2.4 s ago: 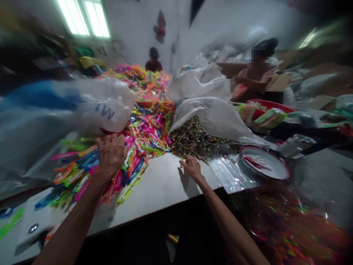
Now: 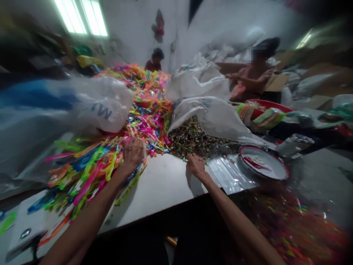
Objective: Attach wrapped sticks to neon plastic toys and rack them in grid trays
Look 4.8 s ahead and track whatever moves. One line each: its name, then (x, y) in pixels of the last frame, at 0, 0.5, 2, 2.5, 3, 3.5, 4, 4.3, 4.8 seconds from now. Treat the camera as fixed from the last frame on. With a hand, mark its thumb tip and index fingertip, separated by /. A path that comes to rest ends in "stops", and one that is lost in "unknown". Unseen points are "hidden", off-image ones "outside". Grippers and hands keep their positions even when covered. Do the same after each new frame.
orange plastic toy: hidden (158, 147) (166, 190) (166, 189) (162, 189) (151, 176) hidden hidden hidden
blue plastic toy: hidden (168, 166) (168, 166) (168, 166) (168, 166) (168, 166) (169, 168) (168, 161) (161, 195)
small wrapped stick: hidden (187, 164) (174, 184) (172, 185) (168, 183) (159, 170) hidden hidden hidden
small wrapped stick: hidden hidden hidden hidden hidden hidden hidden (190, 157) (177, 175)
left hand: (139, 146)/(141, 142) (160, 148)/(160, 148) (167, 188)/(167, 192) (169, 186)/(168, 196) (166, 187)/(165, 196) (152, 177)/(147, 185) (170, 156)/(168, 156) (168, 162)/(170, 162) (174, 179)/(172, 183)
right hand: (192, 162)/(189, 160) (190, 167)/(188, 164) (174, 177)/(178, 176) (170, 179)/(175, 179) (167, 179)/(173, 179) (162, 171)/(164, 171) (175, 165)/(176, 164) (192, 160)/(188, 158) (177, 170)/(178, 165)

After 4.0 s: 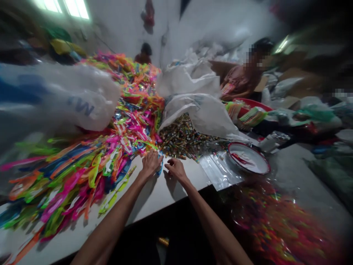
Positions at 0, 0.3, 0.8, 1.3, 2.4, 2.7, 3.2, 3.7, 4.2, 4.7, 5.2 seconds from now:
blue plastic toy: (160, 168) (160, 161) (152, 198) (155, 204) hidden hidden hidden hidden hidden hidden hidden
blue plastic toy: hidden hidden hidden hidden hidden hidden hidden (156, 182) (146, 220) (145, 229) hidden
small wrapped stick: hidden (182, 155) (168, 176) (168, 181) hidden hidden hidden hidden hidden hidden hidden
small wrapped stick: hidden hidden hidden hidden hidden hidden (178, 163) (165, 176) (164, 187) (167, 196) hidden
left hand: (162, 156)/(159, 156) (160, 162)/(161, 161) (165, 180)/(163, 184) (166, 188)/(167, 187) (105, 153)/(111, 149) (144, 149)/(145, 145) (145, 155)/(148, 153) (160, 183)/(161, 174) (165, 195)/(164, 199) (166, 195)/(167, 208) (92, 158)/(92, 155)
right hand: (167, 164)/(167, 164) (184, 159)/(180, 157) (168, 171)/(169, 165) (168, 176)/(170, 172) (180, 155)/(183, 150) (182, 157)/(182, 154) (175, 163)/(177, 167) (167, 172)/(169, 167) (167, 182)/(167, 176) (166, 190)/(167, 184) (181, 172)/(182, 169)

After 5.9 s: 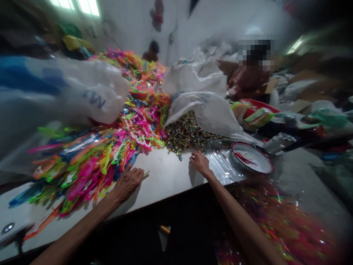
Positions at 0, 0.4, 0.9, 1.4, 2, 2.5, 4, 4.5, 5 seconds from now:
pink and white plastic toy: hidden hidden hidden (160, 163) (160, 163) (160, 163) (160, 163) (162, 156) (148, 196)
pale green plastic toy: hidden hidden hidden hidden (134, 135) (161, 161) (139, 158) hidden hidden
small wrapped stick: (192, 156) (186, 160) (185, 161) (184, 162) (185, 162) (176, 163) hidden hidden hidden
small wrapped stick: hidden hidden hidden hidden hidden hidden hidden (177, 169) (168, 175)
left hand: (139, 175)/(143, 175) (145, 151)/(149, 144) (153, 151)/(154, 152) (145, 151)/(146, 151) (144, 141)/(143, 140) (162, 163)/(161, 166) (141, 166)/(136, 172) (164, 157)/(163, 154) (163, 175)/(161, 183)
right hand: (193, 157)/(192, 156) (186, 161)/(185, 162) (185, 161)/(183, 162) (184, 163)/(183, 165) (186, 163)/(184, 165) (177, 159)/(176, 161) (172, 166)/(172, 169) (176, 169)/(177, 168) (170, 174)/(169, 172)

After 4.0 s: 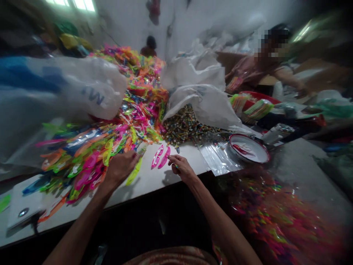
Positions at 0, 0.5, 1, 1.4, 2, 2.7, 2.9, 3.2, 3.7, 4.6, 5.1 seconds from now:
pink and white plastic toy: (157, 156) (160, 149) (148, 185) (145, 195) (148, 191) (124, 181) (118, 178) (118, 178) (118, 178) (118, 178) hidden
pink plastic toy: (164, 158) (164, 158) (164, 158) (164, 158) (164, 158) (164, 158) (167, 152) (162, 159) (160, 182) (157, 184) hidden
small wrapped stick: hidden (175, 161) (166, 165) (162, 172) (163, 177) hidden hidden hidden hidden hidden hidden
small wrapped stick: hidden hidden hidden hidden hidden (177, 147) (177, 149) (178, 159) (173, 163) (170, 166) hidden
left hand: (140, 157)/(136, 163) (163, 150)/(162, 148) (161, 166)/(160, 173) (161, 178)/(163, 183) (163, 177)/(163, 186) (150, 148)/(149, 146) (169, 152)/(166, 153) (166, 160)/(168, 155) (172, 169)/(169, 174) (170, 169)/(169, 175) (147, 159)/(142, 163)
right hand: (169, 157)/(170, 160) (174, 160)/(175, 160) (168, 165)/(167, 163) (165, 170)/(164, 170) (164, 174)/(163, 174) (179, 148)/(177, 147) (177, 153)/(177, 152) (177, 155)/(179, 157) (174, 159)/(175, 155) (169, 161)/(171, 159) (167, 151)/(168, 150)

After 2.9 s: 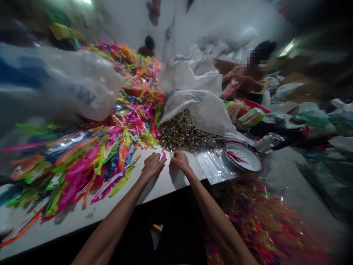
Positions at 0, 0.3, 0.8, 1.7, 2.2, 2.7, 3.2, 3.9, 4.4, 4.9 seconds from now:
pink plastic toy: (163, 158) (157, 166) (154, 194) (151, 197) hidden hidden hidden hidden hidden hidden
green plastic toy: hidden hidden hidden hidden hidden hidden (153, 143) (152, 195) (151, 197) (149, 181)
small wrapped stick: (173, 155) (174, 166) (169, 172) (166, 175) hidden hidden hidden hidden hidden hidden
small wrapped stick: hidden hidden hidden hidden hidden hidden (179, 153) (168, 174) (167, 176) (159, 175)
left hand: (164, 158)/(161, 159) (161, 168)/(163, 161) (168, 178)/(164, 184) (166, 180)/(164, 186) (141, 168)/(134, 172) (154, 141)/(158, 143) (156, 144)/(158, 145) (166, 179)/(167, 180) (166, 177)/(167, 182) (154, 175)/(150, 183)
right hand: (173, 160)/(173, 158) (173, 163)/(175, 164) (170, 168)/(171, 163) (165, 171)/(167, 167) (163, 158)/(164, 157) (172, 149)/(171, 148) (178, 155)/(179, 155) (168, 166)/(171, 161) (164, 169)/(171, 163) (158, 168)/(164, 165)

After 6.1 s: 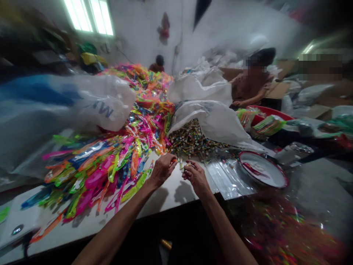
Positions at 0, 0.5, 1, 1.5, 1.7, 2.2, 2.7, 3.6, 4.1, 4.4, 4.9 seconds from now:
orange plastic toy: (172, 161) (156, 222) (151, 227) (151, 225) (156, 207) (150, 166) hidden hidden hidden hidden hidden
tangled green and orange plastic toys: hidden hidden hidden hidden hidden hidden (162, 145) (166, 211) (158, 215) (152, 218) (154, 226)
small wrapped stick: (185, 169) (175, 187) (173, 191) (173, 189) (172, 186) (155, 164) hidden hidden hidden hidden hidden
small wrapped stick: hidden hidden hidden hidden hidden hidden (184, 163) (177, 187) (181, 192) (175, 195) hidden
left hand: (177, 163)/(177, 163) (173, 191)/(172, 184) (173, 197)/(173, 186) (173, 194)/(174, 188) (171, 188)/(171, 186) (153, 168)/(154, 167) (166, 147)/(166, 144) (173, 196)/(175, 191) (171, 201)/(169, 192) (166, 207)/(169, 197) (167, 216)/(174, 211)
right hand: (186, 166)/(189, 161) (175, 181)/(180, 177) (173, 185)/(177, 183) (170, 186)/(176, 183) (170, 182)/(175, 180) (169, 166)/(172, 163) (186, 167)/(184, 166) (178, 180)/(179, 171) (178, 183)/(175, 177) (177, 194)/(174, 194) (176, 204)/(173, 205)

